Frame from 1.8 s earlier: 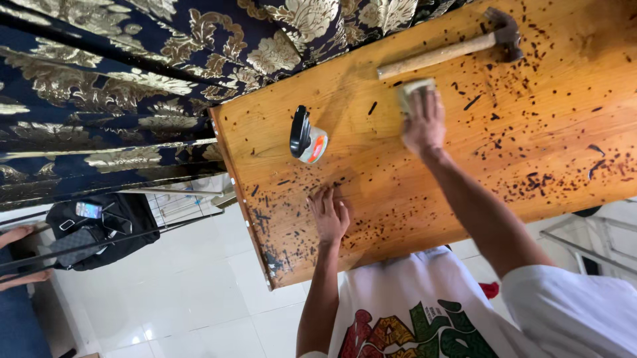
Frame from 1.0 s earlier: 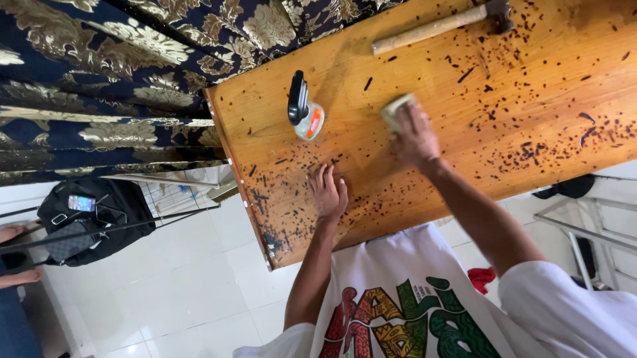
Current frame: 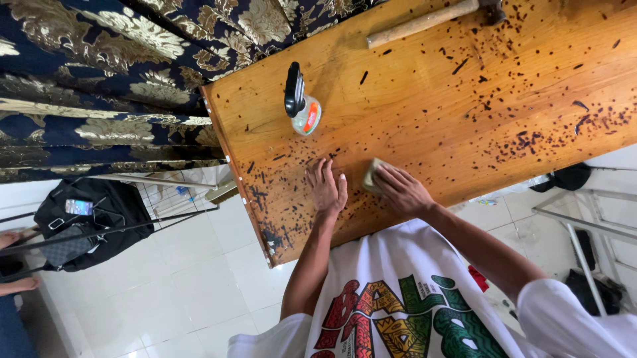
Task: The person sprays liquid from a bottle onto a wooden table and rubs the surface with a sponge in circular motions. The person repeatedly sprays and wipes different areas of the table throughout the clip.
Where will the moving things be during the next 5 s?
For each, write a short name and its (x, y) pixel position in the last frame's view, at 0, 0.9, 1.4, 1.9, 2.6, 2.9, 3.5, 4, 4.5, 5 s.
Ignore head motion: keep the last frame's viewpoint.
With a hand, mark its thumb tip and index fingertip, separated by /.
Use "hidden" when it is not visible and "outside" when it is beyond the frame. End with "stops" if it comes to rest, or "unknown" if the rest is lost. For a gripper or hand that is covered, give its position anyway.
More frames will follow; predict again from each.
pale green sponge cloth: (377, 177) (394, 179) (367, 183) (408, 131) (434, 122) (386, 170) (389, 152) (430, 115) (408, 150) (376, 174)
right hand: (385, 198)/(377, 177) (407, 197)/(392, 179) (379, 203)/(369, 183) (401, 152)/(411, 127) (419, 139)/(435, 116) (392, 192)/(387, 168) (390, 173)/(392, 149) (424, 132)/(433, 109) (415, 169)/(410, 149) (389, 195)/(379, 171)

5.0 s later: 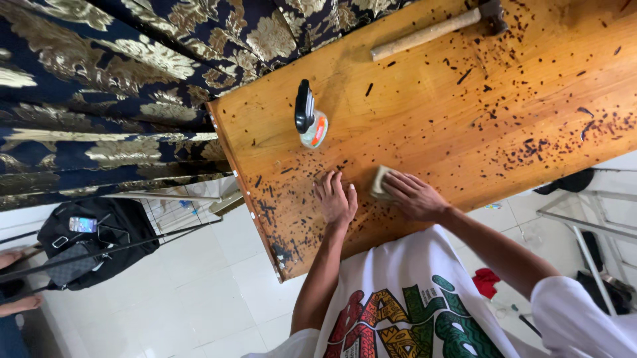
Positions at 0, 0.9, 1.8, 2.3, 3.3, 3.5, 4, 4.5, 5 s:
pale green sponge cloth: (384, 183) (404, 147) (418, 88) (396, 135) (453, 66) (424, 54) (405, 180) (374, 157) (434, 134)
right hand: (398, 204)/(388, 181) (415, 160)/(406, 145) (413, 111)/(420, 85) (406, 152)/(400, 135) (449, 84)/(450, 62) (425, 75)/(415, 48) (420, 197)/(405, 181) (380, 173)/(373, 151) (430, 150)/(435, 127)

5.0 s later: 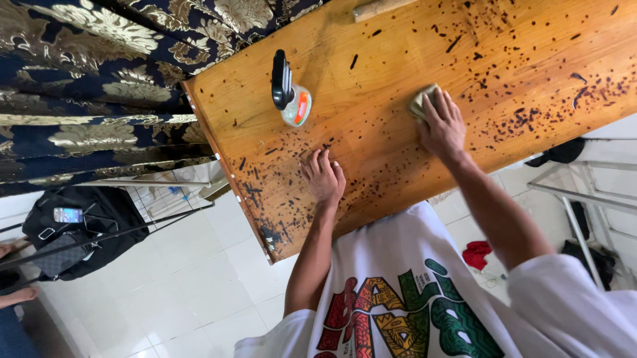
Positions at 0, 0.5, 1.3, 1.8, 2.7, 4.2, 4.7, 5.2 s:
pale green sponge cloth: (425, 102) (413, 163) (395, 155) (355, 88) (343, 138) (383, 180) (435, 85) (477, 116)
left hand: (335, 163)/(326, 151) (335, 164)/(324, 151) (336, 162)/(325, 149) (339, 166)/(324, 150) (338, 165)/(322, 150) (338, 163)/(323, 149) (355, 177)/(342, 166) (367, 185)/(350, 176)
right hand: (421, 120)/(426, 95) (427, 173)/(414, 159) (415, 164)/(396, 152) (361, 104)/(350, 86) (361, 153)/(342, 138) (393, 194)/(378, 179) (434, 106)/(436, 78) (482, 129)/(479, 110)

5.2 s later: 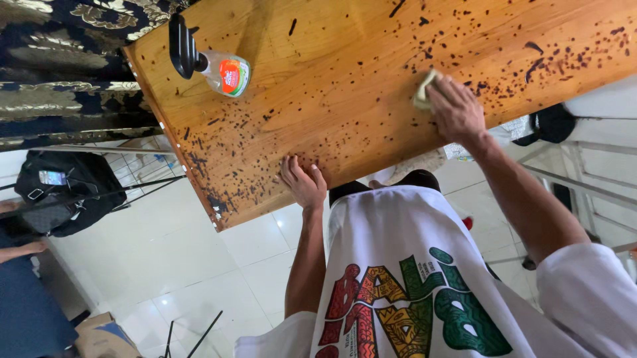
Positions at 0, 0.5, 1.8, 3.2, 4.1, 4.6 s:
pale green sponge cloth: (429, 92) (404, 142) (346, 127) (340, 70) (337, 71) (287, 161)
left hand: (312, 165)/(294, 155) (312, 166)/(292, 156) (317, 166)/(296, 156) (256, 162)/(237, 148) stops
right hand: (434, 107)/(431, 85) (416, 154)/(401, 143) (355, 142)/(345, 126) (340, 91)/(340, 66) (334, 96)/(336, 67) (304, 171)/(285, 161)

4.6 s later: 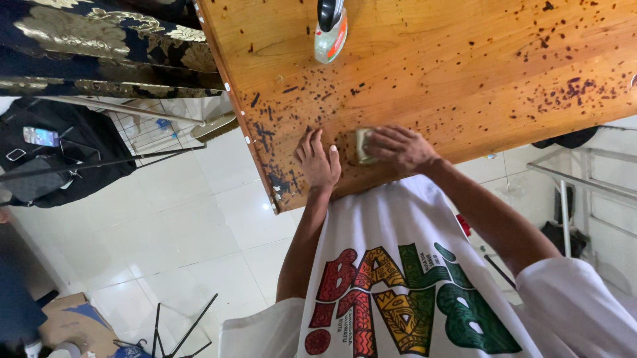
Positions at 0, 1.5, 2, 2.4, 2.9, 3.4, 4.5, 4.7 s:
pale green sponge cloth: (368, 146) (435, 121) (395, 134) (483, 56) (501, 86) (488, 124) (554, 27) (501, 91)
left hand: (334, 146)/(319, 130) (333, 143)/(317, 128) (338, 142)/(322, 127) (414, 134)/(402, 114) (430, 128)/(419, 109) (428, 128)/(419, 108) (432, 133)/(419, 115) (433, 132)/(421, 114)
right hand: (383, 159)/(369, 146) (444, 139)/(436, 121) (412, 149)/(401, 130) (476, 84)/(484, 53) (508, 106)/(503, 85) (500, 138)/(489, 123) (541, 52)/(556, 23) (513, 115)/(505, 95)

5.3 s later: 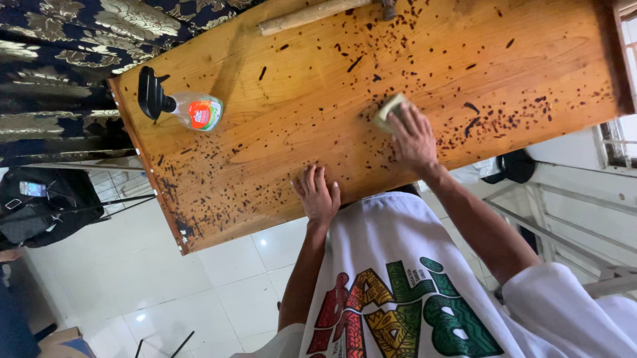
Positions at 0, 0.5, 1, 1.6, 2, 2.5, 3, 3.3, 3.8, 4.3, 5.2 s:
pale green sponge cloth: (392, 113) (431, 82) (407, 138) (360, 166) (385, 107) (321, 188) (262, 185) (302, 183) (305, 160) stops
clear spray bottle with black trigger: (185, 106) (185, 106) (185, 106) (185, 106) (185, 106) (185, 106) (185, 106) (185, 106) (194, 107) (154, 163) (198, 191)
left hand: (335, 184)/(321, 169) (336, 183)/(323, 167) (336, 183)/(321, 167) (335, 184)/(320, 168) (329, 187)/(314, 170) (251, 192)/(238, 181) (250, 197)/(236, 184) (250, 196)/(233, 182) (205, 104)/(174, 64) (173, 155)/(159, 131) (223, 166)/(216, 161)
right hand: (397, 138)/(393, 115) (424, 106)/(430, 81) (420, 155)/(409, 138) (377, 181)/(362, 168) (381, 128)/(381, 106) (333, 201)/(319, 190) (276, 202)/(263, 187) (312, 201)/(300, 184) (305, 176)/(304, 158) stops

